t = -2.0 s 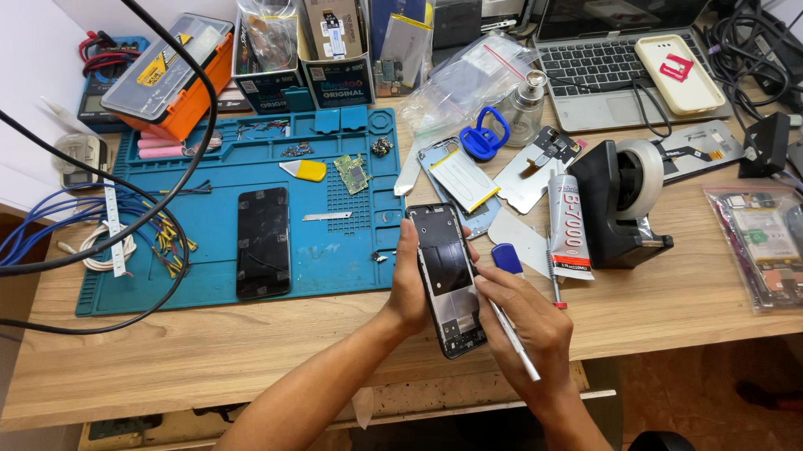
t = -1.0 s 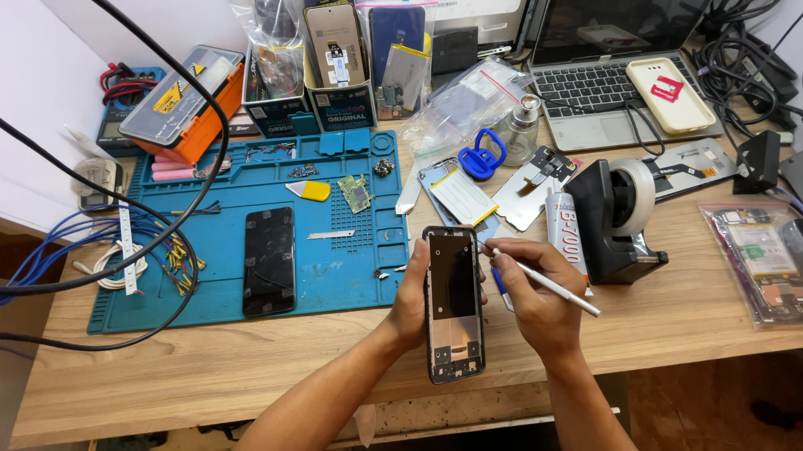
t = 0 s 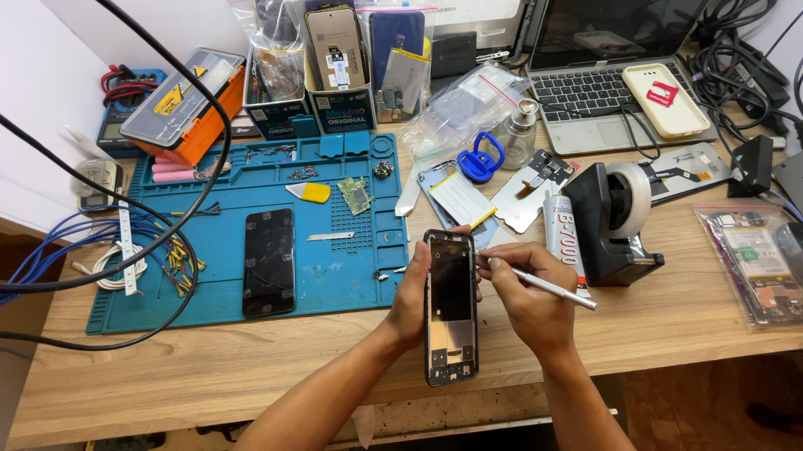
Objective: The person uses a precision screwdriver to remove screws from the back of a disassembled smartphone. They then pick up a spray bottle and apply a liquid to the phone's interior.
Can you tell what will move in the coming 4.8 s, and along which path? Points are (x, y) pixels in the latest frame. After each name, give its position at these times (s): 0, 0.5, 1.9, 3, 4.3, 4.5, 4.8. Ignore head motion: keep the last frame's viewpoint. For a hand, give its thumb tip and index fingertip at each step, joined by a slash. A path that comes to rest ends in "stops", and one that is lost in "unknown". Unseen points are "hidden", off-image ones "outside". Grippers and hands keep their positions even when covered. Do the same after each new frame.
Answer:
disassembled smartphone frame: (450, 307) (446, 302) (435, 290) (428, 281) (413, 267) (410, 266) (410, 261)
silver precision screwdriver: (540, 282) (538, 288) (522, 287) (519, 303) (533, 332) (527, 337) (521, 342)
left hand: (421, 252)/(472, 236) (414, 249)/(465, 229) (397, 231)/(450, 209) (379, 230)/(429, 213) (353, 227)/(402, 204) (350, 227)/(399, 205) (347, 226)/(391, 200)
right hand: (496, 266)/(493, 267) (493, 269)/(491, 270) (480, 272)/(474, 269) (475, 289)/(469, 285) (484, 312)/(482, 305) (477, 311)/(475, 304) (478, 314)/(481, 303)

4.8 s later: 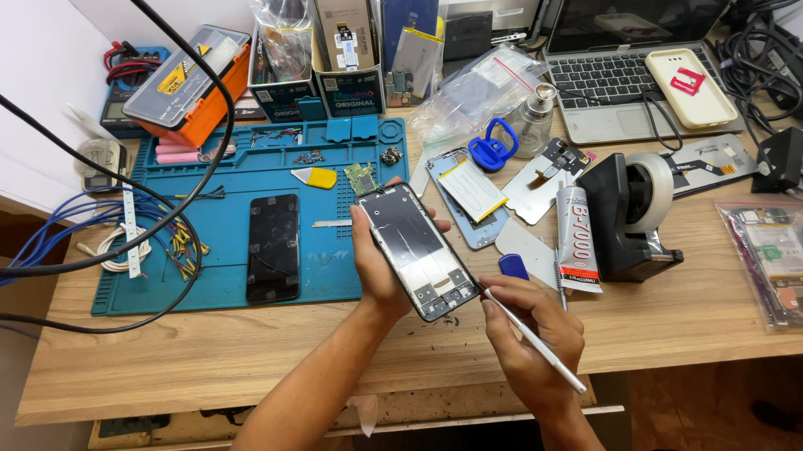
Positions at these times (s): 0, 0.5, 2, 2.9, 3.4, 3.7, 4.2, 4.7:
disassembled smartphone frame: (419, 252) (420, 250) (436, 273) (436, 273) (438, 276) (435, 272) (441, 278) (436, 273)
silver precision screwdriver: (533, 340) (526, 345) (509, 327) (521, 331) (519, 326) (522, 335) (519, 323) (525, 344)
left hand: (354, 214)/(401, 187) (360, 213)/(404, 191) (384, 224)/(434, 200) (386, 222)/(437, 200) (390, 226)/(439, 204) (383, 222)/(435, 200) (391, 228)/(439, 206) (383, 223)/(431, 202)
right hand: (489, 309)/(493, 298) (484, 308)/(486, 299) (475, 288)/(475, 279) (485, 288)/(485, 288) (481, 287)/(483, 283) (486, 294)/(487, 296) (481, 284)/(484, 284) (486, 305)/(487, 307)

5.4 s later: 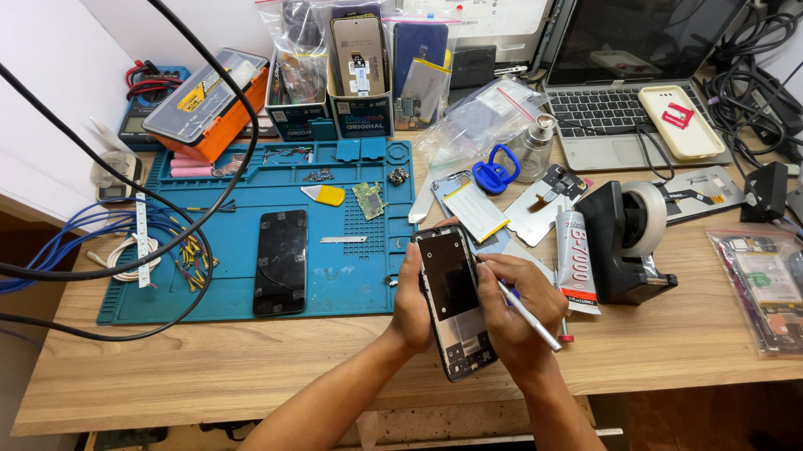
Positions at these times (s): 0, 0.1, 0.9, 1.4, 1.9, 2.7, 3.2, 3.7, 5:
disassembled smartphone frame: (454, 302) (456, 304) (460, 308) (453, 300) (440, 287) (443, 291) (449, 298) (449, 296) (454, 302)
silver precision screwdriver: (521, 307) (521, 304) (530, 296) (536, 320) (540, 354) (521, 313) stops
left hand: (415, 249)/(460, 231) (416, 251)/(460, 232) (421, 252)/(469, 229) (412, 250)/(456, 229) (390, 240)/(436, 215) (396, 243)/(442, 222) (403, 248)/(448, 227) (408, 247)/(451, 226) (413, 252)/(457, 232)
right hand: (487, 273)/(486, 271) (486, 269)/(485, 268) (492, 257)/(493, 264) (495, 289)/(493, 290) (496, 319)/(491, 320) (484, 280)/(481, 279) (485, 277)/(482, 272) stops

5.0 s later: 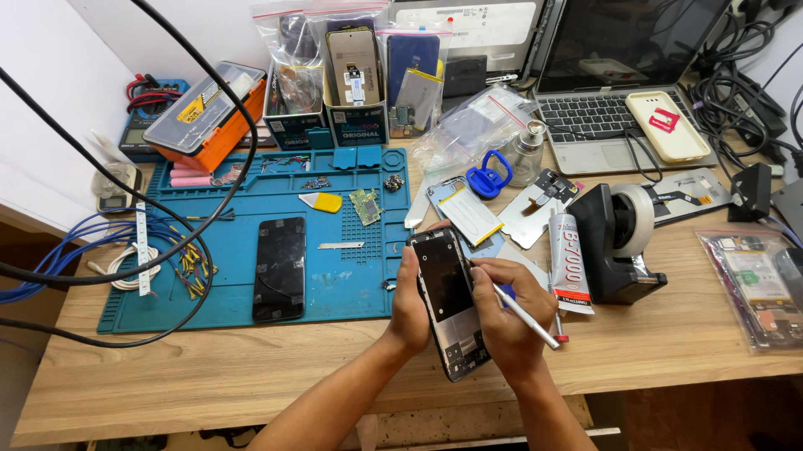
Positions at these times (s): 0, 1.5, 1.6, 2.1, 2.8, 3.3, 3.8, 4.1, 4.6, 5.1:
silver precision screwdriver: (517, 309) (519, 317) (520, 314) (521, 318) (519, 323) (519, 323) (521, 323) (525, 329) (518, 326) (518, 329)
right hand: (480, 277)/(481, 275) (482, 284)/(478, 281) (480, 280)/(479, 277) (487, 284)/(483, 288) (484, 289)/(481, 293) (480, 289)/(480, 287) (482, 288)/(481, 286) (486, 292)/(485, 296) (478, 290)/(481, 289) (479, 291)/(481, 287)

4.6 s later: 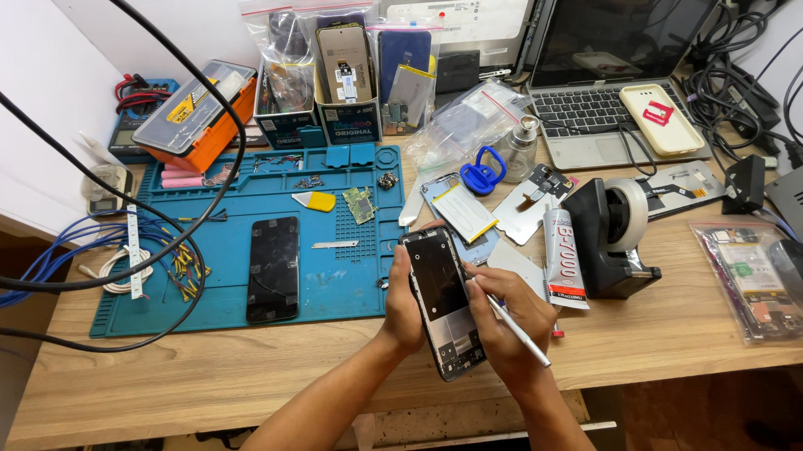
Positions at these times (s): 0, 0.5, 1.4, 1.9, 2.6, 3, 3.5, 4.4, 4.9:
silver precision screwdriver: (512, 324) (511, 327) (514, 338) (504, 321) (504, 303) (510, 293) (515, 298) (519, 332) (504, 309)
left hand: (404, 253)/(446, 234) (405, 255)/(450, 234) (396, 253)/(442, 233) (401, 255)/(446, 235) (408, 259)/(452, 238) (405, 256)/(460, 235) (410, 260)/(463, 236) (387, 249)/(436, 230) (390, 247)/(436, 230)
right hand: (472, 289)/(474, 288) (472, 290)/(474, 286) (474, 297)/(477, 302) (468, 284)/(471, 286) (468, 270)/(472, 266) (470, 261)/(473, 261) (475, 259)/(478, 266) (475, 300)/(476, 299) (466, 280)/(468, 276)

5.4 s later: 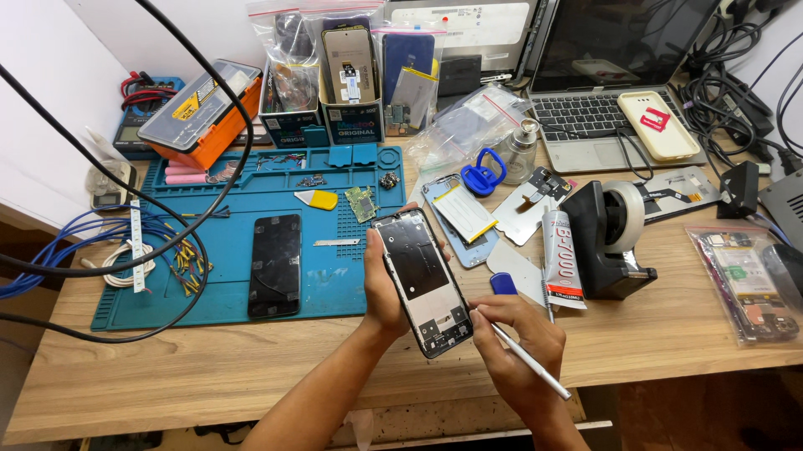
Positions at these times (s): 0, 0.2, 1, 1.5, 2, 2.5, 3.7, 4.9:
disassembled smartphone frame: (423, 283) (428, 285) (435, 294) (437, 296) stops
silver precision screwdriver: (523, 355) (511, 338) (501, 301) (499, 284) (504, 276) (511, 287) (508, 272) (509, 305)
left hand: (371, 237)/(414, 214) (377, 238)/(437, 237) (390, 246)/(434, 225) (389, 241)/(437, 220) (400, 247)/(448, 229) (395, 244)/(444, 218) (396, 244)/(450, 229) (400, 244)/(447, 228)
right hand: (475, 320)/(479, 318) (470, 302)/(470, 299) (462, 271)/(465, 271) (457, 252)/(458, 257) (464, 242)/(465, 246) (468, 255)/(469, 265) (466, 246)/(469, 243) (472, 272)/(472, 271)

